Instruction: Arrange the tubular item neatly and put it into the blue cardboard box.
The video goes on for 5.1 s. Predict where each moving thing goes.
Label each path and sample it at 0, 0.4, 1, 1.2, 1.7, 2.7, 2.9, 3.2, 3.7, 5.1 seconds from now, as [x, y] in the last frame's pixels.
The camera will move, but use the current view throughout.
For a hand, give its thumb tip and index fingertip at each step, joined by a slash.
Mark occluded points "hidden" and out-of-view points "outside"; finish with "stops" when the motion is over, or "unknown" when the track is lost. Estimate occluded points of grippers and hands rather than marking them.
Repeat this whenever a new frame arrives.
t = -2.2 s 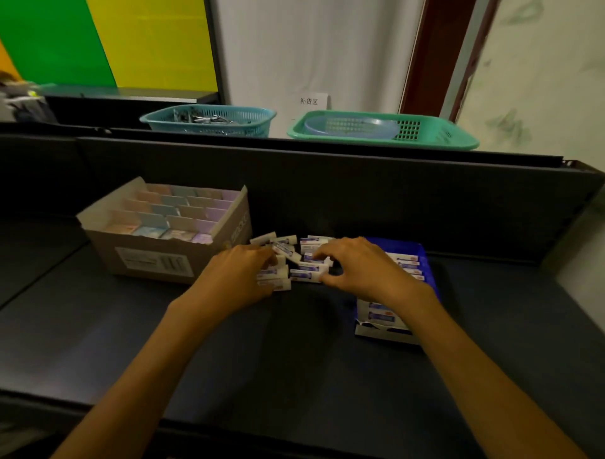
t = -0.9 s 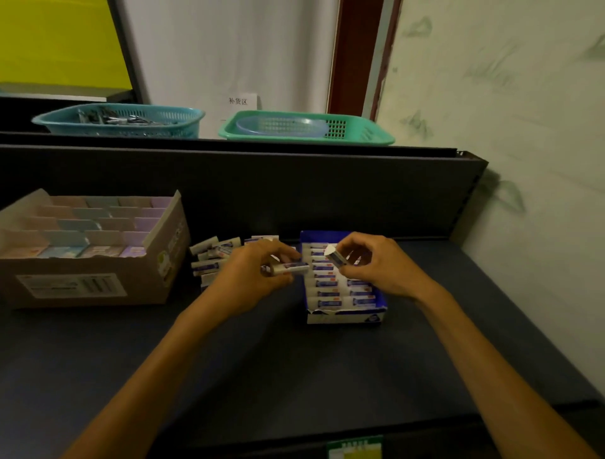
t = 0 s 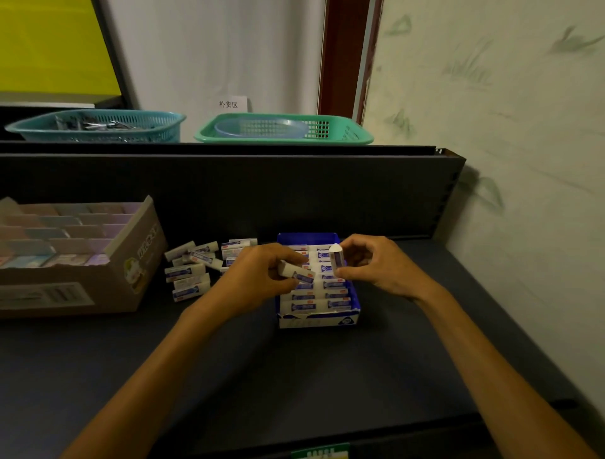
white stick with blue label: [296, 273] [299, 273] [303, 280] [306, 291] [303, 310] stops
white stick with blue label: [337, 258] [346, 265] [333, 268] [331, 276] [329, 306] [328, 307] [328, 310] [330, 309] [332, 312] [335, 313]
left hand: [295, 279]/[306, 256] [298, 278]/[309, 258] [303, 286]/[313, 264] [304, 297]/[314, 278] [304, 307]/[315, 300] [297, 309]/[307, 302] stops
right hand: [337, 272]/[333, 253] [339, 272]/[338, 255] [336, 275]/[330, 260] [336, 284]/[328, 266] [329, 306]/[317, 294] [329, 306]/[318, 300] [328, 306]/[318, 300] [331, 304]/[322, 299] [331, 307]/[325, 306] [340, 305]/[330, 305]

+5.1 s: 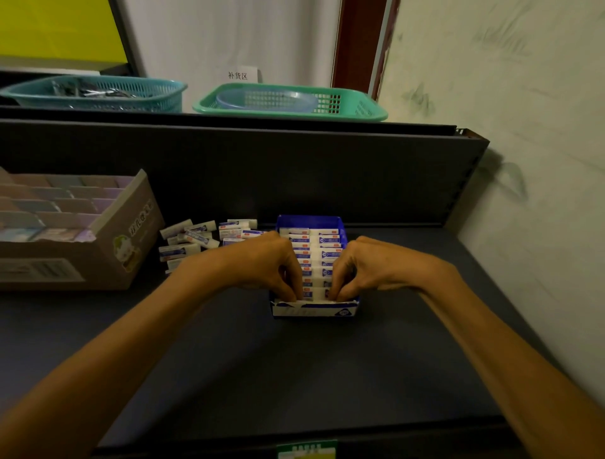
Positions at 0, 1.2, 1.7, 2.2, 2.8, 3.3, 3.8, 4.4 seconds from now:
white stick with blue label: hidden [184, 271] [185, 254] [229, 236] [282, 221] [296, 223] [296, 228] [296, 229]
white stick with blue label: hidden [228, 255] [227, 248] [278, 222] [327, 218] [326, 223] [324, 229] [324, 230]
left hand: [295, 293]/[306, 287] [187, 274]/[196, 253] [189, 264]/[200, 242] [235, 244]/[239, 223] [283, 228]/[290, 211] [298, 223]/[300, 211] [296, 229]/[302, 217] [297, 228]/[304, 216]
right hand: [339, 294]/[328, 293] [229, 260]/[221, 239] [231, 252]/[224, 231] [277, 237]/[275, 218] [324, 226]/[323, 212] [321, 223]/[318, 216] [321, 231]/[317, 219] [321, 231]/[317, 221]

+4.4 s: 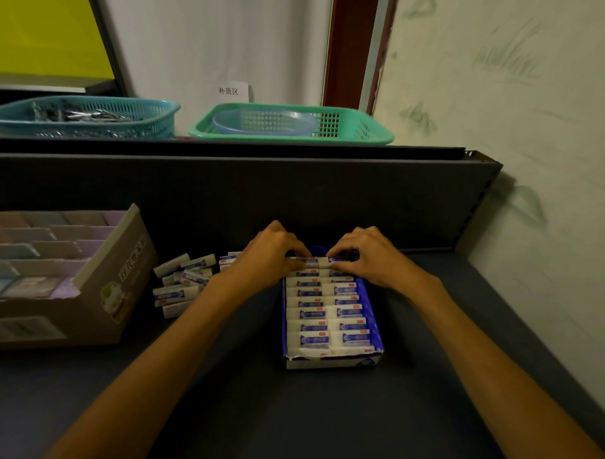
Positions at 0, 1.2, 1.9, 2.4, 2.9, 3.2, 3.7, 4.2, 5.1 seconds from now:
white stick with blue label: [196, 278] [196, 278] [196, 278] [195, 302] [233, 282] [271, 270] [296, 261] [306, 267] [308, 273]
white stick with blue label: hidden [240, 283] [237, 283] [239, 294] [285, 259] [326, 262] [352, 256] [343, 262] [337, 270]
left hand: [305, 261]/[311, 247] [199, 289]/[203, 255] [184, 319]/[194, 297] [191, 309]/[205, 283] [241, 291]/[242, 270] [279, 277]/[283, 260] [300, 269]/[304, 245] [308, 270]/[315, 254] [307, 269]/[317, 256]
right hand: [331, 263]/[325, 251] [261, 271]/[256, 247] [237, 290]/[233, 266] [236, 297]/[231, 283] [285, 269]/[279, 246] [326, 272]/[321, 252] [350, 262]/[344, 245] [341, 266]/[335, 254] [336, 272]/[328, 259]

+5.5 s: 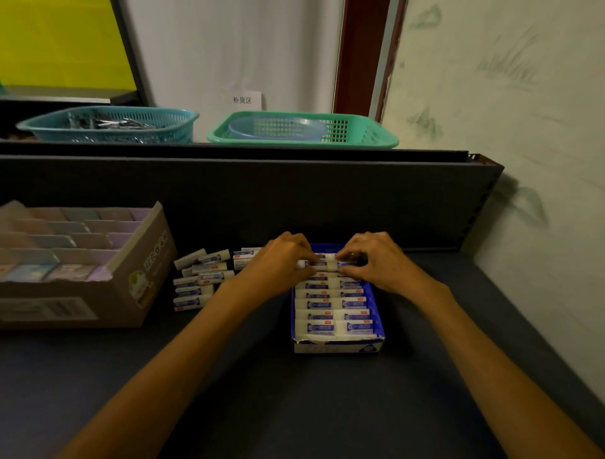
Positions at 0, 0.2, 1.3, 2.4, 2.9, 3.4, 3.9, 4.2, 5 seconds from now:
white stick with blue label: [216, 277] [216, 276] [216, 272] [308, 264] [313, 272] stops
white stick with blue label: [246, 263] [249, 265] [265, 276] [348, 261] [342, 271] stops
left hand: [315, 266]/[320, 252] [288, 260]/[291, 239] [211, 276]/[226, 250] [308, 269]/[314, 251] [318, 270]/[323, 256] [320, 271]/[326, 258] [318, 272]/[323, 260] [312, 275]/[319, 264] [309, 275]/[317, 259]
right hand: [340, 267]/[335, 253] [322, 259]/[317, 241] [263, 279]/[254, 260] [345, 266]/[342, 253] [344, 272]/[337, 259] stops

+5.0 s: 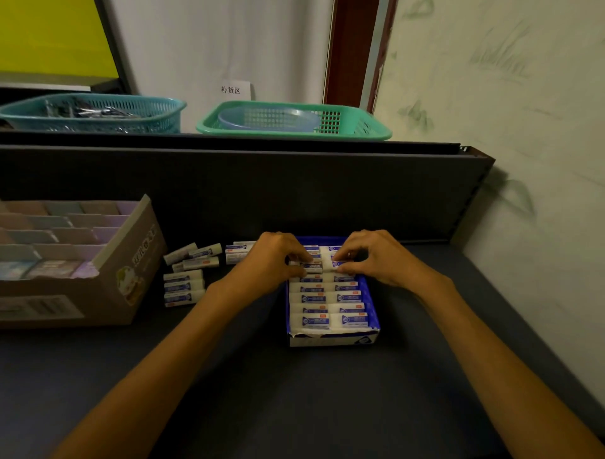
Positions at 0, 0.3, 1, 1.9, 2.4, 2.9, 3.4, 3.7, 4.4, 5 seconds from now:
left hand: [303, 268]/[311, 252] [304, 266]/[312, 254] [305, 267]/[312, 255] [305, 280]/[310, 271] [308, 280]/[312, 271] [309, 280]/[313, 270] [311, 290]/[315, 280] [308, 290]/[313, 281] [307, 279]/[313, 270] [284, 254]/[285, 230]
right hand: [339, 268]/[333, 255] [339, 270]/[333, 259] [340, 272]/[333, 259] [345, 285]/[332, 276] [343, 285]/[332, 276] [341, 284]/[333, 277] [343, 291]/[333, 286] [346, 294]/[337, 287] [343, 283]/[335, 277] [326, 255]/[320, 233]

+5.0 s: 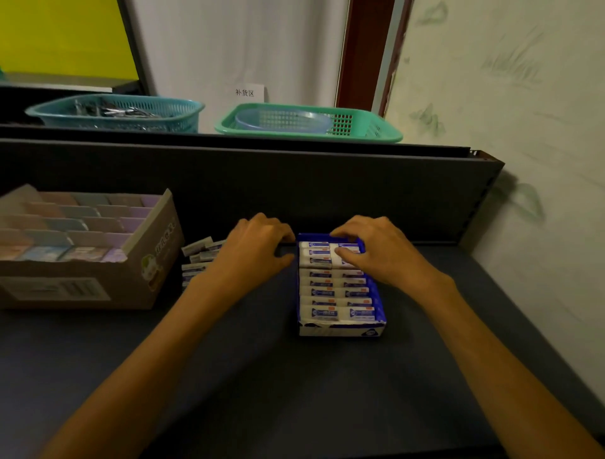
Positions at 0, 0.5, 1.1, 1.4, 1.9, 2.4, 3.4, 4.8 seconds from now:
white stick with blue label: hidden hidden [218, 257] [218, 257] [218, 258] [228, 262] [296, 257] [317, 260]
white stick with blue label: [252, 252] [252, 252] [256, 264] [257, 264] [287, 243] [311, 246] [350, 251] [365, 244]
left hand: [295, 248]/[296, 226] [222, 267]/[224, 234] [215, 260]/[222, 241] [214, 257]/[225, 241] [212, 263]/[227, 241] [223, 264]/[236, 244] [304, 268]/[311, 246] [318, 267]/[331, 252]
right hand: [336, 251]/[331, 230] [266, 253]/[260, 230] [255, 262]/[251, 250] [258, 265]/[251, 252] [287, 249]/[279, 234] [310, 255]/[302, 239] [339, 263]/[340, 245] [357, 253]/[357, 233]

